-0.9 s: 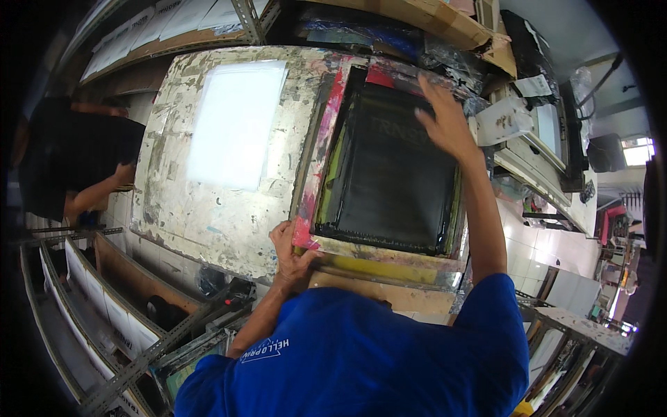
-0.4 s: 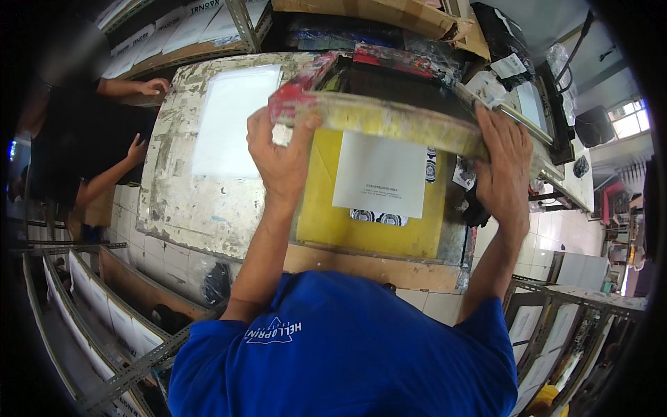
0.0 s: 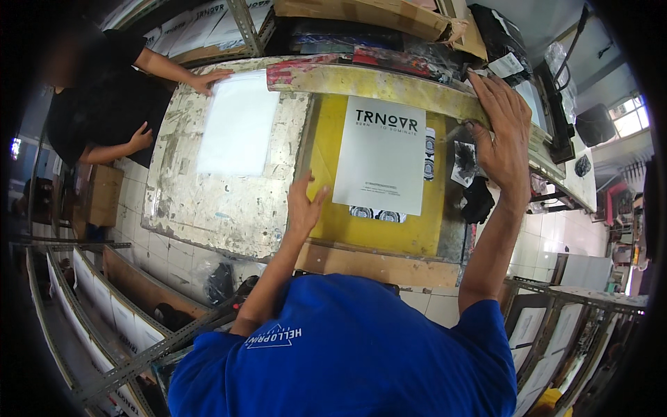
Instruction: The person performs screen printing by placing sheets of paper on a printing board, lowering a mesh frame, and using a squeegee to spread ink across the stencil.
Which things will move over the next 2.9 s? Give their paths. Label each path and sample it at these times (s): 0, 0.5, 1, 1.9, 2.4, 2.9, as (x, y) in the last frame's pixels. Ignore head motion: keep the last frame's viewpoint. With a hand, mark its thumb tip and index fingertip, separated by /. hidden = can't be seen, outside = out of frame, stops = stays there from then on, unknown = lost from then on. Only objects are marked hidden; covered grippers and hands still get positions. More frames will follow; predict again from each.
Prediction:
wooden screen printing frame: (391, 79) (401, 75) (397, 72) (387, 72) (397, 73) (409, 77)
white sheet printed TRNOVR: (380, 156) (380, 156) (380, 156) (380, 156) (388, 157) (353, 145)
left hand: (324, 188)/(309, 170) (327, 202)/(316, 191) (328, 204)/(315, 191) (338, 208)/(331, 196) (344, 195)/(338, 187) (270, 158)/(261, 140)

